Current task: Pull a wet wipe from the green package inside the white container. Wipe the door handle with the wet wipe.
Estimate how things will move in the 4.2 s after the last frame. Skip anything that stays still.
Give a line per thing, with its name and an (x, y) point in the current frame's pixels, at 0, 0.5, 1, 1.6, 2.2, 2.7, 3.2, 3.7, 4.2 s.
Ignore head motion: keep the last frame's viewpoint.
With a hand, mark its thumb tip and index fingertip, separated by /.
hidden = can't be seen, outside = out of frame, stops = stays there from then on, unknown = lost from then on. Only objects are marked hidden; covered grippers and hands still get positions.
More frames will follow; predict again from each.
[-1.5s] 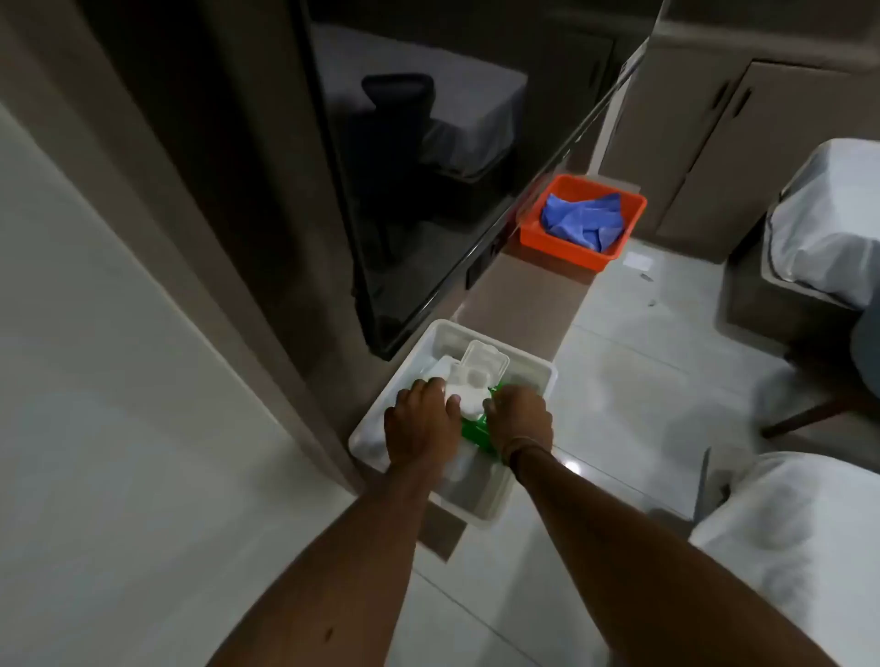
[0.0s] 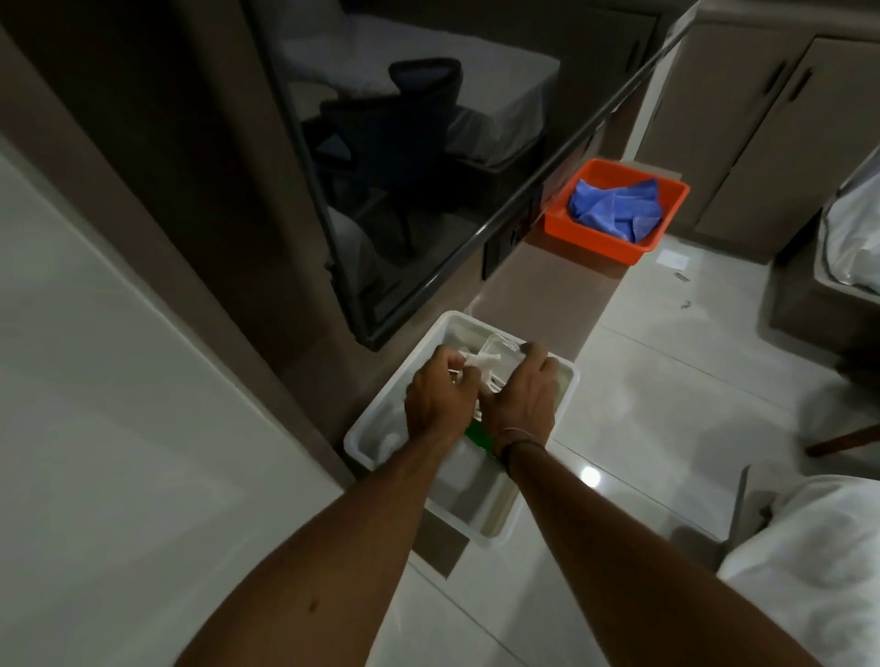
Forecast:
white wet wipe: (476, 364) outside hidden hidden hidden hidden hidden hidden hidden
right hand: (470, 377)/(518, 350) outside unknown

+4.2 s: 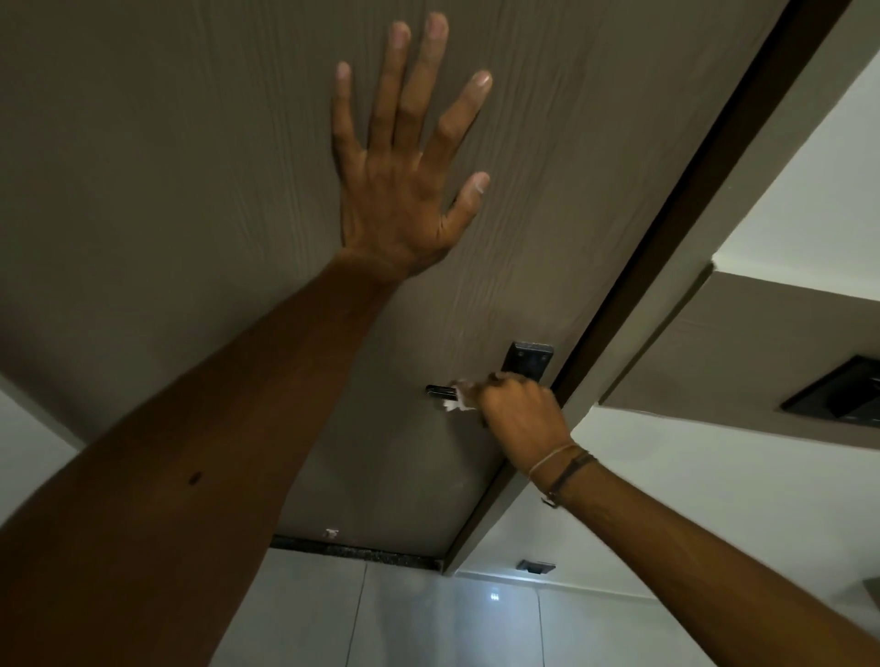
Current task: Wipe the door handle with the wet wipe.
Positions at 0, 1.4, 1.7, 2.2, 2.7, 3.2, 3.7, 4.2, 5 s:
white wet wipe: (461, 397) (409, 394) (475, 392) (516, 392) (519, 401) (510, 393) (425, 397) (425, 397) outside
left hand: (477, 161)/(462, 63) (472, 159)/(459, 58) (470, 161)/(459, 61) (468, 162)/(460, 63) (474, 163)/(459, 66) (474, 161)/(465, 66) (473, 162)/(464, 62) (472, 160)/(456, 58) outside
right hand: (493, 413)/(479, 396) (434, 395)/(429, 390) (506, 439)/(497, 394) (522, 401)/(532, 393) (514, 410)/(505, 407) (511, 423)/(523, 393) (434, 403)/(445, 404) (434, 394)/(442, 399) outside

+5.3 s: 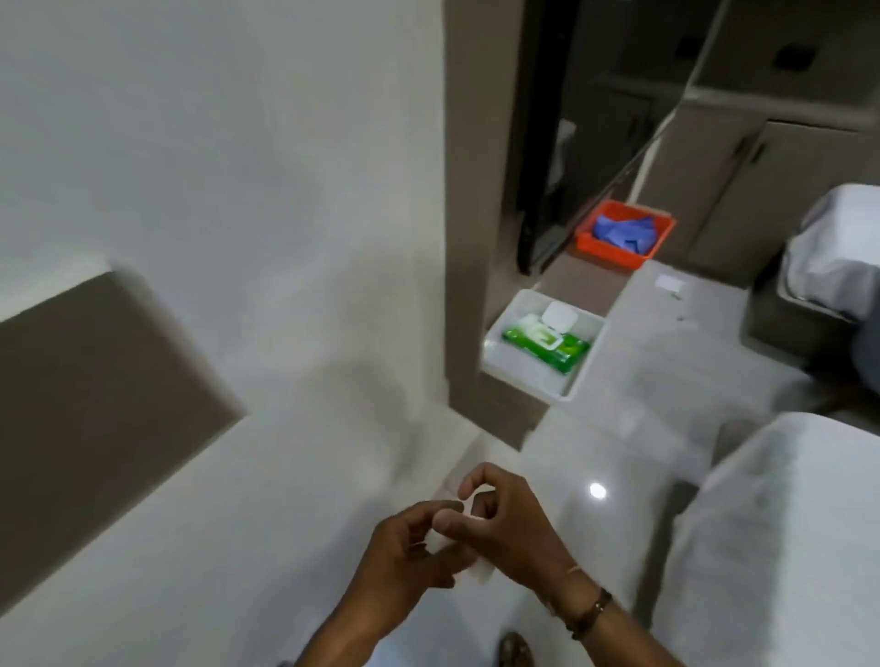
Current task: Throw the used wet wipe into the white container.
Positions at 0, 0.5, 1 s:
white wet wipe: (457, 542) (548, 344) (538, 328)
left hand: (468, 554)/(471, 520) (537, 341)/(534, 338) (535, 333)/(527, 324)
right hand: (433, 521)/(463, 506) (556, 341)/(558, 336) (552, 332)/(556, 330)

